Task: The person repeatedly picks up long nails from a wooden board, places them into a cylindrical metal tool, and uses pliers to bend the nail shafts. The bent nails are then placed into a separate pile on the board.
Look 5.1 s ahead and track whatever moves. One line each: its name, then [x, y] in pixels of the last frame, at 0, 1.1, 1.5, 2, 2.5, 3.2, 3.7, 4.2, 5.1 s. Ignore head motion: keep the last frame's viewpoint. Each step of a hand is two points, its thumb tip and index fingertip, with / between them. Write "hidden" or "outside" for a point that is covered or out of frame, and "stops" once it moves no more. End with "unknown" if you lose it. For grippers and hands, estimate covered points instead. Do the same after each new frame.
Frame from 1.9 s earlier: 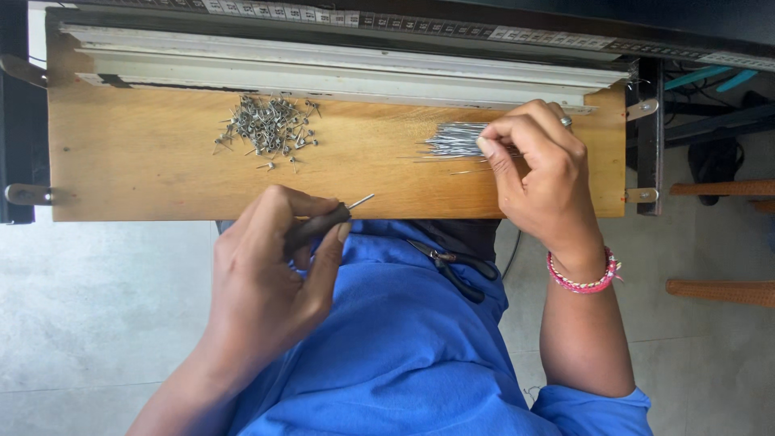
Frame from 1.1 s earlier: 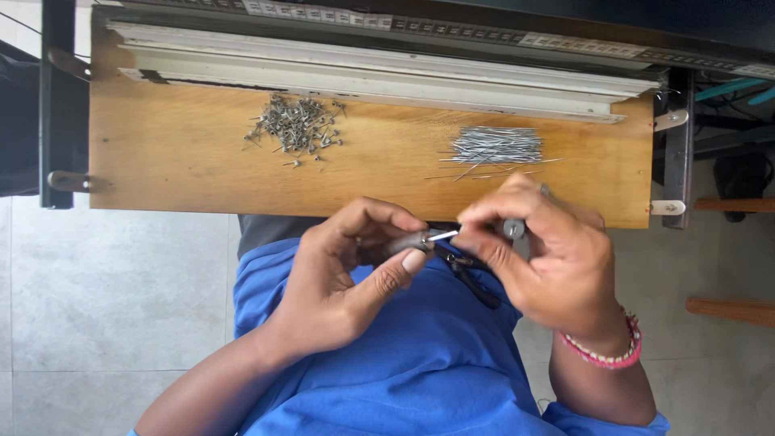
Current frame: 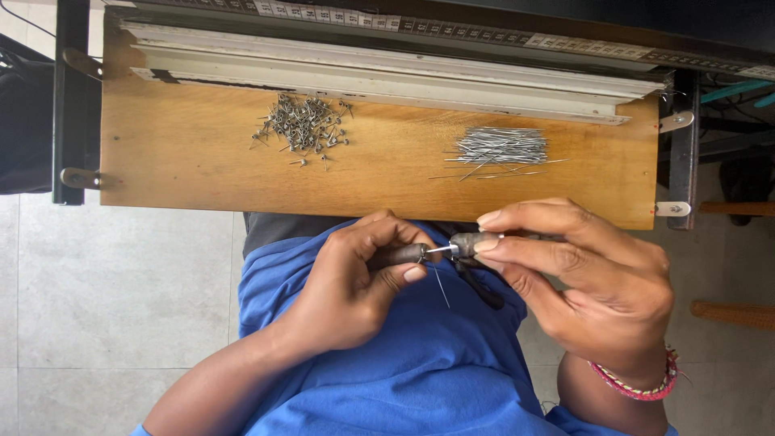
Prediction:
dark-handled tool with thin metal pin: [400, 254] [400, 233] [403, 229] [400, 231] [396, 227] [385, 227] [384, 235] [424, 270] [437, 273]
cylindrical metal tool: [476, 245] [434, 206] [430, 201] [440, 205] [428, 196] [425, 197] [436, 214] [473, 262] [479, 267]
black-handled pliers: [472, 276] [508, 272] [457, 246] [459, 253] [461, 253] [449, 270] [455, 250] [458, 251] [465, 252]
long thin nail: [440, 285] [433, 253] [433, 241] [435, 249] [433, 247] [418, 238] [427, 274] [443, 299] [455, 275]
left hand: [428, 265]/[431, 256] [390, 229]/[410, 203] [394, 228]/[407, 199] [399, 229]/[411, 206] [378, 224]/[400, 195] [387, 224]/[396, 195] [397, 232]/[405, 207] [408, 263]/[451, 243] [418, 265]/[463, 257]
right hand: [485, 255]/[489, 246] [521, 290]/[498, 259] [453, 249]/[456, 224] [452, 263]/[434, 242] [455, 260]/[457, 235] [458, 274]/[424, 270] [448, 273]/[451, 246] [462, 272]/[454, 248] [492, 258]/[506, 285]

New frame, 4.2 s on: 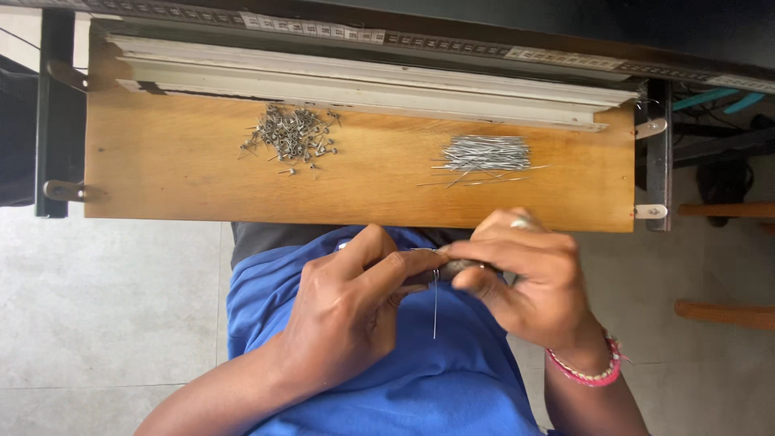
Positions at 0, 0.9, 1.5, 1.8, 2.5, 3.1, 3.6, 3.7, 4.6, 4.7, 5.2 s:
dark-handled tool with thin metal pin: [418, 277] [431, 280] [302, 216] [252, 214] [402, 277] [405, 273] [399, 281] [401, 281] [412, 281] stops
long thin nail: [436, 306] [448, 282] hidden hidden hidden hidden hidden hidden hidden hidden hidden
long thin nail: hidden hidden hidden hidden [466, 265] [456, 277] [447, 316] [445, 309] [433, 252] [440, 303] [439, 294]
left hand: [402, 271]/[443, 251] [412, 273]/[456, 265] [302, 218]/[304, 215] [268, 209]/[244, 212] [425, 291]/[428, 263] [420, 285]/[432, 260] [430, 291]/[433, 281] [429, 291]/[432, 280] [390, 281]/[416, 278] [390, 293]/[444, 266] [387, 287]/[437, 263]
right hand: [455, 279]/[446, 256] [483, 265]/[497, 291] [540, 208]/[527, 202] [514, 189]/[521, 190] [492, 268]/[480, 260] [489, 287]/[478, 277] [481, 295]/[493, 277] [491, 286]/[489, 280] [460, 273]/[459, 263] [470, 272]/[483, 294] [450, 295]/[461, 271]

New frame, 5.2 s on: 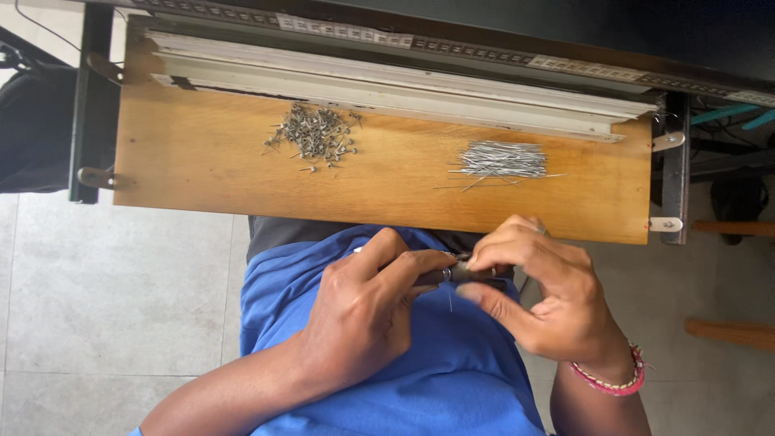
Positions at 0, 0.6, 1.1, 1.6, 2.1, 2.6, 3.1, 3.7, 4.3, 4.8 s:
dark-handled tool with thin metal pin: [427, 277] [414, 275] [249, 195] [368, 237] [415, 274] [402, 269] [406, 263] [421, 274] stops
cylindrical metal tool: [475, 272] [477, 264] [490, 267] [505, 269] [521, 272] [489, 267] [479, 259] [463, 269] [471, 267] [463, 268]
long thin nail: [449, 291] [441, 271] hidden hidden hidden hidden hidden hidden hidden hidden
long thin nail: hidden hidden hidden hidden [462, 280] [448, 300] [439, 282] [446, 265] [452, 295] [445, 273]
left hand: [398, 282]/[448, 260] [393, 271]/[414, 276] [265, 194]/[239, 196] [398, 249]/[382, 226] [424, 283]/[440, 268] [433, 280]/[435, 268] [425, 269]/[430, 259] [413, 271]/[429, 265] [398, 284]/[443, 259] [398, 276]/[447, 256]
right hand: [460, 291]/[472, 268] [473, 276]/[481, 270] [504, 174]/[503, 167] [512, 178]/[509, 181] [488, 282]/[475, 284] [482, 289]/[503, 264] [483, 267]/[498, 259] [471, 260]/[478, 273] [459, 280]/[471, 263] [469, 268]/[454, 257]

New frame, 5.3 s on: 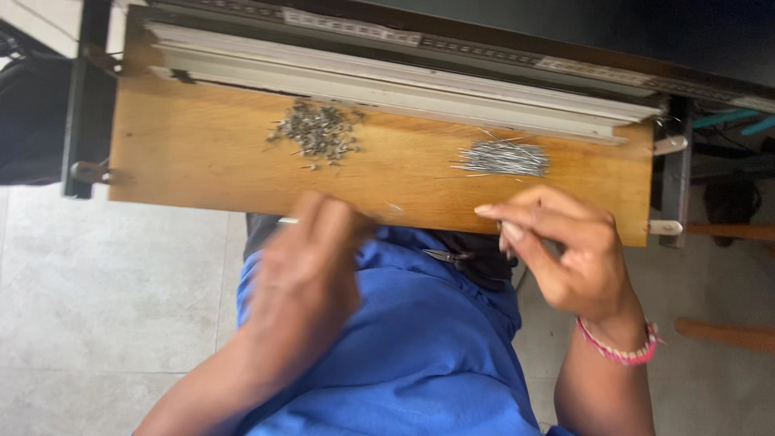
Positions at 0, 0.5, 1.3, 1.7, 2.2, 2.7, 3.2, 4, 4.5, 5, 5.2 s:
dark-handled tool with thin metal pin: [361, 226] [321, 217] [434, 273] [431, 273] [418, 271] [430, 267] [431, 275] [438, 277] [371, 237] [334, 224] [370, 232]
cylindrical metal tool: hidden hidden [537, 275] [536, 286] [494, 271] [479, 263] [472, 270] [485, 270] hidden hidden hidden
long thin nail: hidden hidden [470, 275] [472, 279] [462, 306] [457, 307] [456, 272] [457, 284] hidden hidden hidden
left hand: [339, 237]/[369, 231] [342, 216]/[321, 219] [442, 279]/[454, 266] [447, 285]/[458, 265] [446, 284]/[445, 272] [428, 265]/[455, 247] [424, 271]/[444, 260] [415, 276]/[460, 259] [342, 249]/[368, 251] [350, 224]/[331, 230] [397, 238]/[378, 229]
right hand: [508, 224]/[483, 212] [517, 152]/[514, 160] [484, 280]/[511, 267] [480, 283]/[505, 283] [490, 293]/[508, 275] [476, 267]/[482, 254] [484, 261]/[487, 280] [469, 286]/[474, 257] [518, 224]/[495, 212] [522, 154]/[520, 157] [524, 156]/[521, 157]

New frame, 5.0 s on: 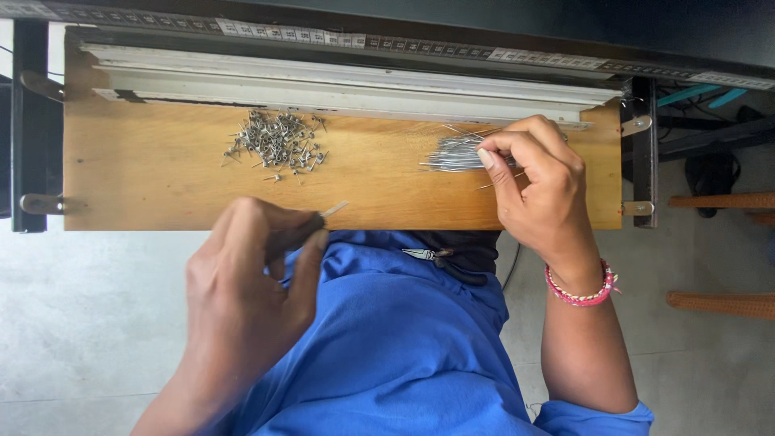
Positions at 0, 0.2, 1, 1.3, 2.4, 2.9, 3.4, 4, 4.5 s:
dark-handled tool with thin metal pin: [298, 234] [336, 239] [392, 274] [380, 268] [405, 269] [409, 276] [274, 221] [340, 235] [390, 265]
cylindrical metal tool: hidden hidden [481, 266] [454, 261] [448, 260] [449, 268] [515, 202] [510, 233] [505, 266]
long thin nail: hidden hidden hidden [427, 295] [426, 293] [427, 273] hidden hidden hidden
left hand: [315, 232]/[294, 240] [364, 242]/[343, 236] [411, 289]/[424, 261] [405, 277]/[416, 264] [380, 274]/[420, 251] [393, 268]/[431, 256] [274, 224]/[270, 228] [362, 243]/[348, 240] [409, 272]/[420, 250]
right hand: [487, 147]/[485, 150] [488, 149]/[486, 150] [431, 287]/[464, 253] [454, 284]/[466, 263] [434, 282]/[447, 256] [448, 274]/[440, 260] [510, 204]/[491, 196] [498, 155]/[495, 162] [467, 272]/[449, 271]

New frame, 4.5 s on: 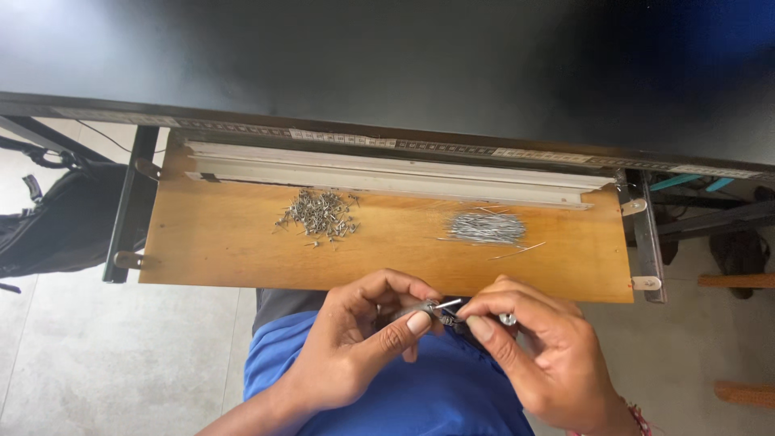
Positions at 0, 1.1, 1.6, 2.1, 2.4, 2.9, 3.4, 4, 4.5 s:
dark-handled tool with thin metal pin: [407, 314] [401, 314] [418, 310] [396, 295] [399, 294] [405, 288] [390, 290] [413, 328] [426, 336]
cylindrical metal tool: [507, 317] [474, 319] [465, 302] [430, 275] [431, 270] [430, 264] [430, 269] [454, 323] [461, 329]
black-handled pliers: [457, 322] [457, 322] [457, 322] [463, 324] [502, 348] [452, 307] [442, 327] hidden hidden
long thin nail: [449, 312] [442, 346] [449, 345] [429, 320] [428, 312] [421, 294] [423, 312] [440, 360] [444, 335]
left hand: [424, 320]/[434, 302] [431, 328]/[430, 321] [428, 312]/[442, 290] [391, 289]/[410, 272] [377, 289]/[410, 266] [385, 286]/[407, 262] [386, 288]/[401, 265] [401, 321]/[435, 308] [402, 334]/[448, 315]
right hand: [474, 321]/[458, 321] [479, 337]/[483, 318] [465, 315]/[475, 284] [463, 342]/[458, 315] [513, 362]/[484, 330] [447, 311]/[448, 290] [446, 330]/[427, 358] [454, 332]/[455, 318] [475, 315]/[490, 348]

